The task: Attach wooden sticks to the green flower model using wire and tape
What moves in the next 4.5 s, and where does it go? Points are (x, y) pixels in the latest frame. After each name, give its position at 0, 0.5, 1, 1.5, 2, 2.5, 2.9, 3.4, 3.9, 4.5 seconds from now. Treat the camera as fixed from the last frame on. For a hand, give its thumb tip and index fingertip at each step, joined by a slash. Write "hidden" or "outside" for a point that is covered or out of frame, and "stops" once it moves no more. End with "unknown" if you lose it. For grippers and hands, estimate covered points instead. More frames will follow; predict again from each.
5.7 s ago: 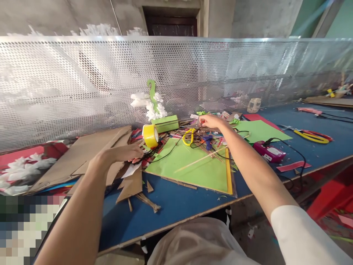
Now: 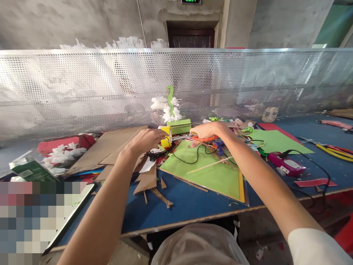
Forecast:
black wire: (194, 158) (194, 159) (194, 159) (194, 159) (195, 159) (192, 152) stops
left hand: (162, 137)/(167, 137) (164, 136)/(166, 138) (161, 136)/(166, 136) (166, 138)/(167, 135) (163, 136)/(163, 133) (171, 129)/(172, 139) (169, 126)/(168, 134) (171, 126)/(170, 135) (174, 130)/(167, 141) (173, 124)/(165, 137)
right hand: (192, 149)/(194, 139) (186, 146)/(189, 138) (188, 145)/(188, 137) (189, 145)/(188, 139) (192, 142)/(192, 143) (193, 138)/(193, 140) (196, 139)/(195, 141) (194, 139)/(194, 140) (195, 137)/(194, 139) (189, 130)/(191, 137)

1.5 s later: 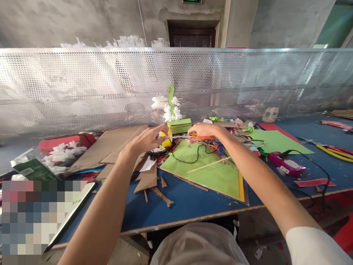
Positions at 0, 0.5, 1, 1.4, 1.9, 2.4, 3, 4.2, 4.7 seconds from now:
scissors with one red and one yellow handle: (192, 137) (194, 135) (195, 133) (195, 133) (196, 132) (196, 131) (194, 131) (198, 122) (222, 112)
black wire: (195, 158) (195, 158) (192, 152) stops
left hand: (167, 137)/(168, 134) (164, 135)/(163, 132) (172, 129)/(173, 139) (170, 125)/(169, 133) (172, 125)/(170, 134) (175, 129)/(168, 140) (174, 124)/(165, 136) (167, 124)/(159, 135) (165, 124)/(157, 134)
right hand: (189, 145)/(188, 138) (192, 142)/(192, 142) (193, 138)/(194, 140) (196, 139)/(195, 140) (195, 138)/(194, 140) (196, 137)/(194, 139) (189, 129)/(192, 137) (193, 130)/(194, 141) (207, 110)/(208, 119)

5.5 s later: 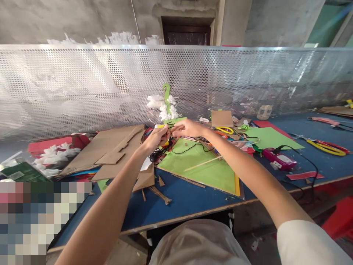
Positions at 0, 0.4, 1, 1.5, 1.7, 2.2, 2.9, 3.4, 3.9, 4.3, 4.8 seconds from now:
black wire: (191, 148) (190, 148) (186, 141) (186, 142) (175, 126) (172, 146) (185, 164) (195, 169) (181, 157) (176, 151) (177, 155)
long thin wooden stick: (207, 162) (207, 162) (207, 162) (207, 162) (207, 162) (207, 162) (216, 174) (220, 160) (215, 144) (215, 139) (218, 137)
right hand: (173, 136)/(171, 134) (172, 134)/(172, 134) (185, 115)/(189, 114) (170, 123)/(174, 120) (172, 125)/(170, 118) (196, 164)/(193, 160) (207, 178)/(202, 171) (208, 174)/(209, 170) (199, 154)/(201, 155) (195, 147)/(195, 147) (190, 151)/(190, 151)

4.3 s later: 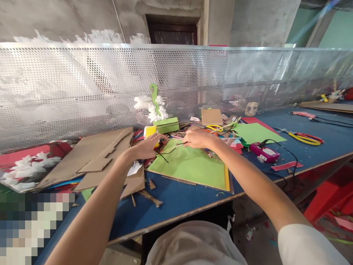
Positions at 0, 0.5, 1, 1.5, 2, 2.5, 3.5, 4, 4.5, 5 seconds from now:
black wire: (167, 152) (167, 156) (165, 152) (159, 148) (161, 152) (160, 155) (161, 157) (163, 161) (162, 133) (176, 144)
long thin wooden stick: (204, 137) (207, 135) (211, 138) (203, 134) (197, 128) (200, 130) (206, 133) (210, 133) (221, 130) (210, 149)
left hand: (152, 153)/(166, 141) (179, 153)/(178, 150) (169, 137)/(166, 141) (157, 128)/(154, 131) (166, 134)/(162, 138) unknown
right hand: (185, 146)/(186, 147) (181, 151)/(181, 150) (183, 148)/(176, 141) (182, 146)/(179, 148) (177, 143)/(180, 145) (178, 142)/(179, 144) (182, 139)/(182, 141) (174, 143)/(171, 139) (182, 138)/(184, 138) (186, 131)/(186, 134)

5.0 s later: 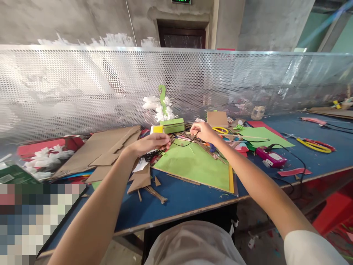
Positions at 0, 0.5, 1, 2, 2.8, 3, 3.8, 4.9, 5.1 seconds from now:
black wire: (182, 144) (186, 144) (175, 132) (173, 156) (179, 157) (173, 158) (171, 153) (175, 153) (175, 153)
long thin wooden stick: (215, 150) (220, 134) (226, 142) (219, 137) (226, 135) (223, 131) hidden (215, 134) (215, 132)
left hand: (169, 141)/(168, 144) (185, 151)/(184, 147) (171, 126)/(171, 132) (186, 157)/(187, 159) (185, 148)/(188, 142) (185, 150)/(185, 147) (176, 137)/(174, 148) (181, 137)/(176, 148) (180, 137)/(176, 148)
right hand: (192, 132)/(192, 134) (186, 137)/(186, 138) (185, 142)/(183, 143) (178, 145)/(184, 150) (181, 147)/(183, 150) (183, 145)/(184, 149) unknown

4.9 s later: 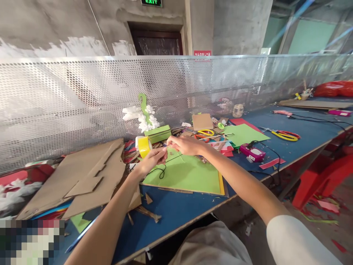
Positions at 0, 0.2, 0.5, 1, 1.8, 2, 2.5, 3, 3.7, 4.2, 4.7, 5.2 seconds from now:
black wire: (164, 165) (164, 165) (164, 169) (160, 163) (161, 160) (159, 158) (161, 153) (164, 165) (168, 151) (165, 159) (163, 166) (164, 172)
long thin wooden stick: (201, 140) (200, 138) (203, 139) (203, 143) (204, 136) (200, 137) (200, 136) (193, 139) (203, 132) (200, 138) (202, 132) (203, 133)
left hand: (168, 148)/(164, 160) (167, 148)/(165, 159) (165, 155)/(160, 166) (158, 143)/(156, 152) (163, 151)/(163, 149) (162, 147)/(161, 146) (158, 139)/(157, 139) (171, 153)/(167, 156) (168, 148)/(167, 153) (168, 153)/(169, 157) (168, 149)/(172, 149) (173, 158)/(172, 162)
right hand: (173, 147)/(169, 147) (173, 149)/(172, 153) (172, 151)/(167, 153) (171, 148)/(164, 149) (168, 159)/(171, 159) (168, 160)/(172, 163) (169, 165)/(174, 166) (166, 159)/(171, 162) (173, 156)/(175, 158) (169, 148)/(171, 152) (174, 154)/(173, 159) (173, 147)/(174, 151)

